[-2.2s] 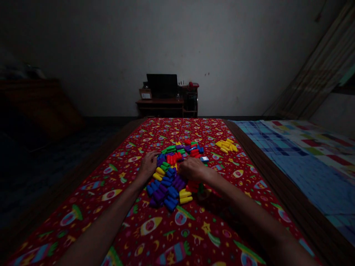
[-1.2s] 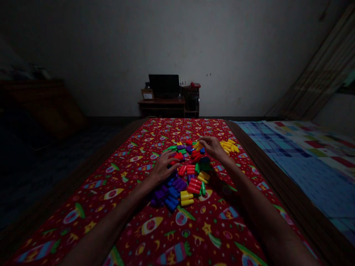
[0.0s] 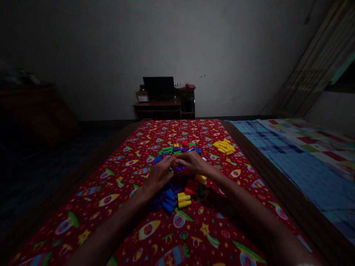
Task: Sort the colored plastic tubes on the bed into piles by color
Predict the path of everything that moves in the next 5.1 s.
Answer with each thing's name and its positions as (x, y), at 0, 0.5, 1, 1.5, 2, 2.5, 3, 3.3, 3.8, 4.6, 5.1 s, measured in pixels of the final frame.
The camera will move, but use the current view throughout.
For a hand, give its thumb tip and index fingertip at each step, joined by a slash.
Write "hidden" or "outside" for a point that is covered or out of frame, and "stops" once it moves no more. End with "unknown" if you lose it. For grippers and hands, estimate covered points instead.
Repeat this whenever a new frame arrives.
yellow plastic tube block: hidden (169, 162) (200, 143) (228, 141) hidden hidden hidden hidden hidden hidden hidden
yellow plastic tube block: (153, 179) (153, 179) (153, 179) (152, 174) (176, 157) (234, 140) hidden hidden hidden hidden hidden
yellow plastic tube block: (176, 146) (176, 146) (176, 146) (176, 146) (176, 146) (177, 143) (177, 141) (190, 150) hidden hidden hidden
yellow plastic tube block: (201, 179) (201, 179) (201, 179) (201, 179) (201, 179) (201, 179) (201, 179) (201, 179) (201, 179) (187, 161) (223, 140)
yellow triple tube block: (184, 199) (184, 199) (184, 199) (184, 199) (184, 199) (184, 199) (184, 199) (184, 199) (184, 199) (184, 199) (184, 184)
left hand: (174, 167)/(179, 163) (174, 165)/(167, 169) (160, 166)/(158, 164) (152, 173)/(147, 173) (176, 161)/(174, 159) (166, 145)/(169, 145) (181, 143)/(180, 144) (190, 146)/(190, 149) (194, 179)/(196, 175) (191, 164)/(187, 161) (188, 199)/(190, 194)
right hand: (174, 162)/(176, 166) (182, 160)/(179, 157) (204, 141)/(201, 142) (234, 140)/(232, 139) (177, 162)/(175, 159) (233, 140)/(234, 143) (218, 137)/(216, 139) (192, 150)/(192, 153) (227, 141)/(227, 140) (193, 163)/(195, 167) (225, 139)/(224, 142)

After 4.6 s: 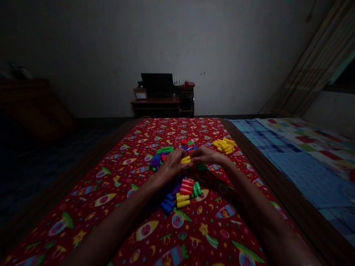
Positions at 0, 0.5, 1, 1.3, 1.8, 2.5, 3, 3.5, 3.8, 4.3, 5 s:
yellow plastic tube block: (186, 160) (223, 138) hidden hidden hidden hidden hidden hidden hidden hidden hidden
yellow triple tube block: (183, 199) (183, 184) (183, 169) (183, 161) (204, 136) hidden hidden hidden hidden hidden hidden
left hand: (190, 163)/(186, 160) (187, 199)/(188, 193) (186, 193)/(188, 191) (185, 154)/(179, 155) (171, 143)/(173, 143) (152, 149)/(155, 150) (152, 151)/(156, 152) stops
right hand: (193, 162)/(194, 165) (224, 138)/(224, 140) (209, 138)/(209, 144) (182, 160)/(181, 166) (207, 139)/(206, 143) (220, 136)/(217, 136) (219, 149)/(219, 147) (222, 152)/(221, 155) (225, 142)/(225, 143) (216, 148)/(213, 145) (222, 138)/(224, 137)

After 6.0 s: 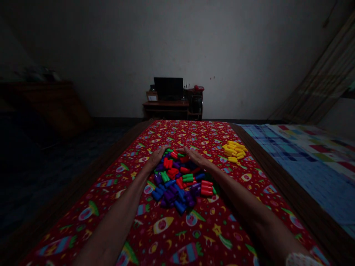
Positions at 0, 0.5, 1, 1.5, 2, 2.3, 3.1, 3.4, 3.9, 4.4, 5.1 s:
red plastic tube block: hidden hidden hidden (187, 161) (203, 152) (205, 152) hidden hidden hidden hidden hidden
red plastic tube block: hidden hidden (181, 153) (181, 153) (181, 153) (181, 153) (194, 143) (204, 148) (205, 148) hidden hidden
red plastic tube block: hidden hidden hidden hidden hidden (155, 172) (155, 172) (155, 172) (154, 171) (210, 142) (205, 142)
red triple tube block: (207, 188) (199, 190) (191, 192) stops
heap of mixed colored tubes: (179, 180) (176, 182) (169, 186) (169, 189) stops
left hand: (164, 147)/(170, 147) (174, 153)/(175, 153) (154, 155)/(161, 157) (168, 158)/(171, 155) (172, 159)/(172, 157) (152, 153)/(154, 152) (145, 158)/(150, 156) stops
right hand: (185, 146)/(175, 152) (192, 186)/(192, 169) (192, 161)/(190, 160) (187, 162)/(189, 163) (203, 148)/(202, 150) (206, 147)/(205, 145) (193, 140)/(194, 140) (207, 141)/(207, 138) (156, 174)/(154, 175) (210, 139)/(208, 136) (176, 179)/(177, 174)

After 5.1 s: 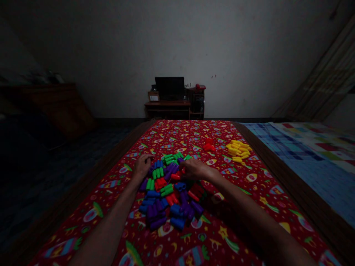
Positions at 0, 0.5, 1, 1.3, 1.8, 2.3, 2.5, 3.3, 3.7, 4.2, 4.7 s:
red plastic tube block: (183, 174) (214, 142) hidden hidden hidden hidden hidden hidden hidden hidden hidden
red plastic tube block: (175, 177) (175, 177) (175, 177) (172, 178) (207, 151) (209, 154) hidden hidden hidden hidden hidden
red plastic tube block: (158, 185) (158, 185) (158, 185) (158, 185) (158, 185) (158, 185) (165, 180) (193, 159) (206, 149) (196, 151) (196, 151)
red triple tube block: (196, 192) (196, 192) (196, 192) (196, 192) (196, 192) (196, 192) (196, 192) (196, 192) (196, 192) (196, 192) (196, 176)
right hand: (180, 180)/(180, 174) (213, 144)/(214, 141) (188, 161)/(189, 165) (174, 182)/(175, 178) (212, 149)/(211, 151) (163, 187)/(162, 184) (157, 192)/(157, 193) (165, 183)/(164, 180) (207, 146)/(204, 142) (194, 164)/(193, 169) (201, 174)/(194, 171)

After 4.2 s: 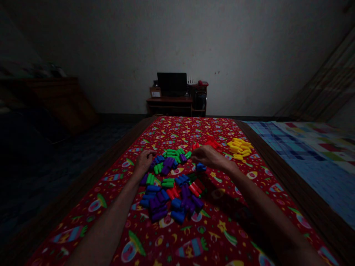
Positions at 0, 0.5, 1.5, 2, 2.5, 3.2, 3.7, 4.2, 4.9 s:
red triple tube block: (196, 189) (197, 172) hidden hidden hidden hidden hidden hidden hidden
red plastic tube block: (175, 192) (175, 192) (175, 192) (175, 192) (173, 190) (205, 142) hidden hidden hidden
red plastic tube block: (170, 194) (170, 194) (170, 194) (170, 194) (170, 194) (170, 194) (172, 192) (205, 144) hidden
right hand: (195, 160)/(194, 165) (201, 170)/(195, 167) (203, 148)/(198, 148) (186, 180)/(181, 180) (177, 186)/(176, 182) (205, 144)/(207, 139) (171, 200)/(175, 197) (210, 144)/(206, 142) (192, 147)/(188, 146)

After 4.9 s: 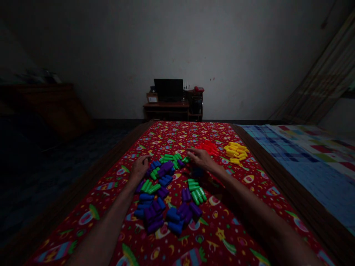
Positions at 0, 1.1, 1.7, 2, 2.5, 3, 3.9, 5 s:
green plastic tube block: hidden (199, 179) (204, 174) (218, 165) (251, 171) hidden hidden hidden
left hand: (147, 159)/(152, 157) (191, 226)/(198, 206) (152, 166)/(157, 161) (146, 166)/(153, 166) (147, 168)/(154, 168) (148, 169)/(153, 170) stops
right hand: (189, 152)/(185, 151) (194, 219)/(189, 192) (204, 177)/(204, 176) (218, 169)/(217, 166) (248, 171)/(247, 165) (237, 164)/(236, 165) (233, 152)/(232, 152) (235, 162)/(233, 161)

